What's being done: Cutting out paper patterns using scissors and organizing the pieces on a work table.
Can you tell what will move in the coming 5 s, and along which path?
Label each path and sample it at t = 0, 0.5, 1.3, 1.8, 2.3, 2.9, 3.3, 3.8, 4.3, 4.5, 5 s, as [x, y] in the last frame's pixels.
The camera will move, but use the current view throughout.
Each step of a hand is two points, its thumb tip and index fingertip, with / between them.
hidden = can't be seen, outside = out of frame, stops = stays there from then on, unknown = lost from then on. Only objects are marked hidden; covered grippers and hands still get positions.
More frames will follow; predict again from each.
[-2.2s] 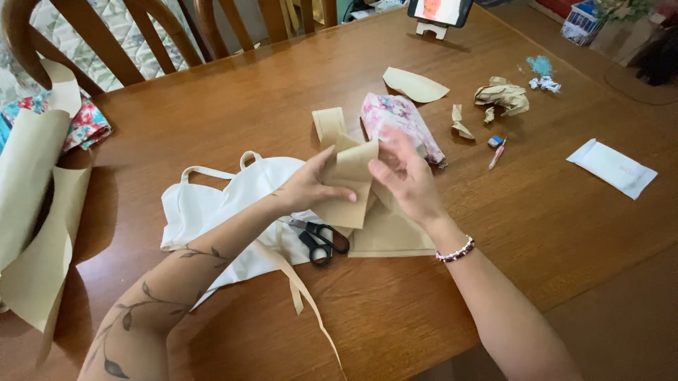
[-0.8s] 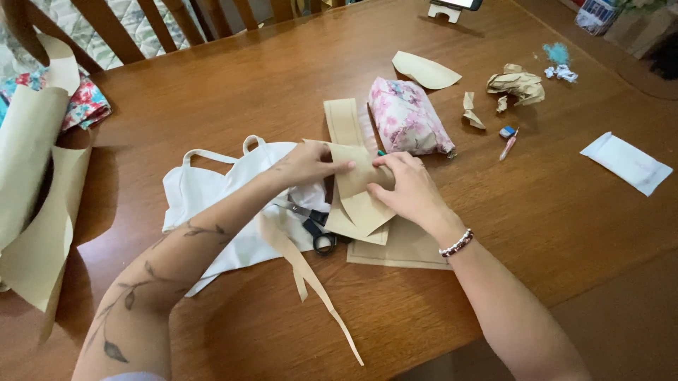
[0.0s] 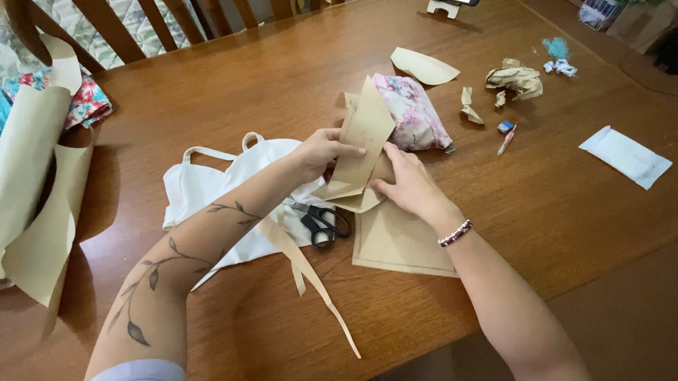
bunch of brown paper pattern pieces: [362, 169] [319, 110] [327, 40] outside [375, 51] [360, 45] [377, 39] [364, 67] stops
thin brown paper strip: [303, 265] [303, 265] [303, 265] [303, 265] [303, 265] [303, 265] [303, 265] [303, 265] [303, 265] [303, 265] [291, 241]
left hand: [365, 156]/[364, 143] [303, 85]/[296, 70] [320, 46]/[303, 61] outside [357, 55]/[336, 61] [285, 32]/[292, 53] [361, 54]/[338, 59] [352, 86]/[345, 82] [253, 212]/[260, 180] [254, 236]/[262, 209] [276, 240]/[284, 213]
right hand: [374, 185]/[380, 148] [378, 182]/[386, 156] [377, 178]/[387, 159] [382, 180]/[386, 162] [382, 180]/[386, 162] [379, 180]/[384, 162] [375, 179]/[384, 161] [377, 178]/[385, 163] [297, 263]/[292, 229] [290, 272]/[287, 235] [281, 231]/[287, 224]

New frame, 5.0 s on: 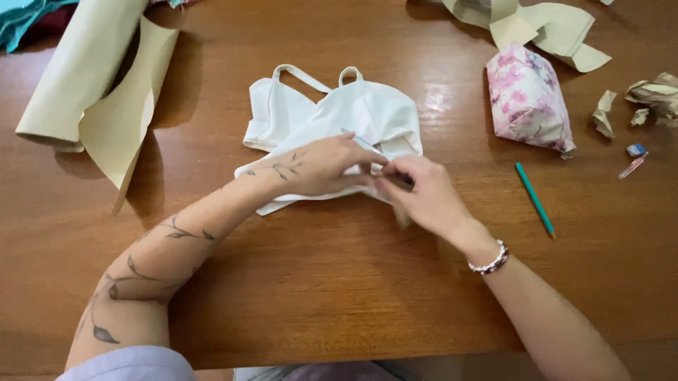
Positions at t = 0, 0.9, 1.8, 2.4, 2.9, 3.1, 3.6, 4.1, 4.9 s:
thin brown paper strip: [390, 196] [339, 119] [333, 117] [354, 114] [429, 144] [474, 121] [448, 121] [444, 114] [454, 129]
left hand: [376, 190]/[388, 164] [350, 122]/[356, 129] [343, 122]/[352, 128] [356, 128]/[358, 143] [448, 127]/[424, 137] [505, 113]/[508, 112] [479, 50]/[480, 71] [450, 29]/[448, 78] [461, 70]/[466, 103]
right hand: [376, 182]/[383, 176] [366, 191]/[366, 187] [360, 186]/[361, 187] [634, 127]/[630, 119] [622, 110]/[620, 100] [516, 102]/[519, 84] [453, 133]/[469, 107] [424, 157]/[455, 117] [450, 137]/[456, 140]

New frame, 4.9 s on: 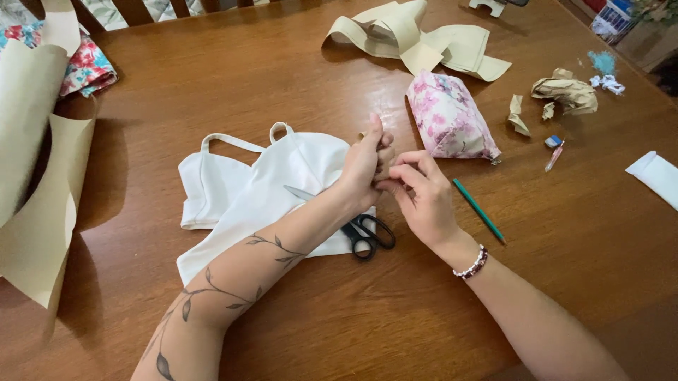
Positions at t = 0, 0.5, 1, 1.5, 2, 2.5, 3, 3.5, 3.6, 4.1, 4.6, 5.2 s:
thin brown paper strip: [381, 169] [400, 172] [374, 156] [377, 167] [382, 169] [387, 169] [396, 176] [397, 173] [397, 173] [387, 177] [393, 173] [417, 165]
left hand: [374, 113]/[387, 142] [422, 132]/[424, 155] [375, 112]/[372, 150] [375, 116]/[369, 149] [395, 148]/[403, 139] [385, 132]/[404, 124] [394, 140]/[415, 134] [394, 141]/[421, 138] [388, 137]/[416, 132] [366, 127]/[405, 135] [375, 142]/[400, 149] [415, 158]/[416, 178]
right hand: [379, 179]/[386, 180] [388, 183]/[393, 178] [388, 178]/[393, 157] [378, 183]/[382, 183] [372, 190]/[382, 155] [376, 181]/[397, 130] [382, 167]/[388, 150] [381, 161]/[388, 146] [385, 154]/[390, 143] [385, 183]/[378, 162] [396, 169]/[389, 167] [433, 152]/[423, 160]

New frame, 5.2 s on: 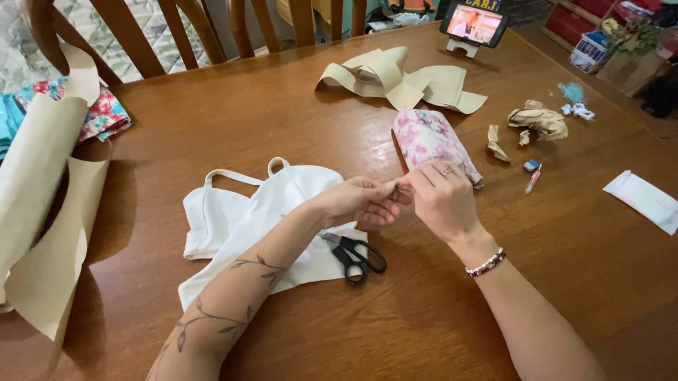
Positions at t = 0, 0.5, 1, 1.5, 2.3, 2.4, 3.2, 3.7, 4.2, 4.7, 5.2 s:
thin brown paper strip: [399, 190] [389, 190] [390, 198] [384, 205] [389, 200] [389, 200] [522, 158] stops
black-handled scissors: [343, 247] [343, 247] [343, 247] [343, 247] [343, 247] [343, 247] [343, 247] [343, 247] [333, 254] [374, 213] [383, 199]
white strappy top: [273, 224] [273, 224] [273, 224] [273, 224] [273, 224] [273, 224] [273, 224] [273, 224] [266, 228] [270, 221] [229, 188]
left hand: [397, 185]/[400, 202] [391, 190]/[391, 201] [389, 203]/[384, 213] [382, 210]/[379, 217] [380, 196]/[374, 198] [380, 197]/[374, 198] [381, 212]/[377, 205] [365, 182]/[361, 177] [313, 293]/[301, 226] [308, 268]/[305, 218] [151, 196]/[116, 186]
right hand: [413, 178]/[404, 186] [401, 183]/[390, 186] [390, 203]/[388, 189] [382, 205]/[389, 204] [391, 191]/[399, 212] [389, 187]/[399, 209] [405, 173]/[400, 179] [389, 189]/[387, 192] [334, 284]/[332, 243] [383, 228]/[381, 203] [392, 219]/[390, 199]

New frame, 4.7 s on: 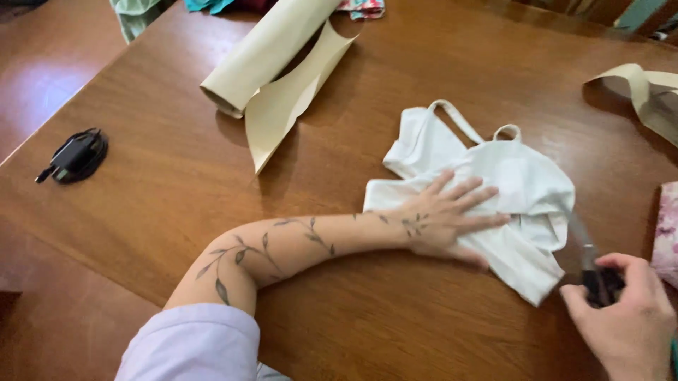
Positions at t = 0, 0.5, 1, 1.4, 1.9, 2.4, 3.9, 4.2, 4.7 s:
black-handled scissors: [593, 270] [602, 259] [604, 265] [613, 270] [629, 279] stops
white strappy top: [477, 196] [453, 136] [453, 136] [453, 136] [457, 143] [452, 138] [444, 229] [446, 236] [442, 239]
long curled brown paper offcut: [291, 97] [290, 99] [437, 35] [480, 256] [454, 280] [455, 285] outside outside [482, 307]
left hand: [485, 266]/[510, 218] [374, 97]/[355, 69] [402, 56]/[409, 6] [505, 221]/[527, 207] [469, 221]/[483, 187] [452, 94]/[459, 111] [410, 152]/[418, 130] [471, 208]/[484, 200] [481, 195]/[493, 170]
right hand: [581, 288]/[605, 263] [589, 283]/[605, 262] [589, 277]/[597, 264] [639, 284]/[605, 252] [567, 280]/[602, 256] [613, 264]/[627, 258] [548, 215]/[582, 199] [524, 375]/[501, 283] [561, 283]/[534, 285]

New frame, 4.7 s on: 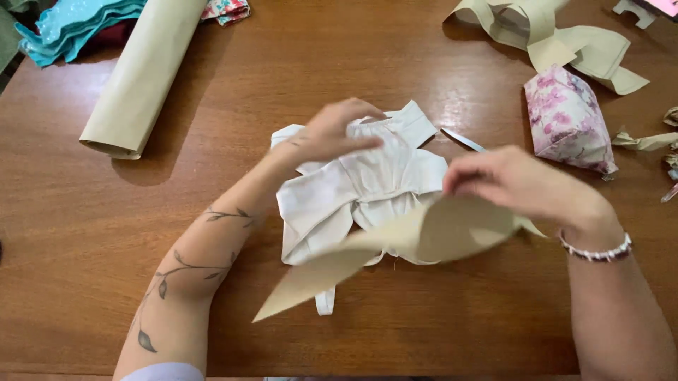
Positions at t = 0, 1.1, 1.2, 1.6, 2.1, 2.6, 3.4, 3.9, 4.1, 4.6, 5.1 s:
long curled brown paper offcut: [413, 235] [358, 155] [359, 153] [305, 75] [360, 11] stops
roll of brown paper: [144, 72] [144, 72] [144, 72] [144, 72] [144, 72] [140, 43] outside [478, 45] [488, 61] [465, 51] [421, 81]
left hand: [380, 143]/[384, 118] [336, 154]/[341, 151] [336, 152]/[342, 154] [313, 104]/[320, 88] [259, 90]/[271, 62] [168, 101]/[115, 67] [316, 58]/[334, 53] [421, 112]/[401, 81] [446, 170]/[384, 78] [366, 83]/[343, 84] [332, 64]/[321, 70]
right hand: [462, 189]/[445, 200] [385, 194]/[392, 174] [383, 193]/[390, 173] [380, 191]/[384, 173] [379, 183]/[384, 184] [377, 190]/[384, 190] [405, 161]/[400, 144] [408, 154]/[470, 88] [431, 162]/[465, 71] [437, 126]/[482, 71] [454, 139]/[438, 121]

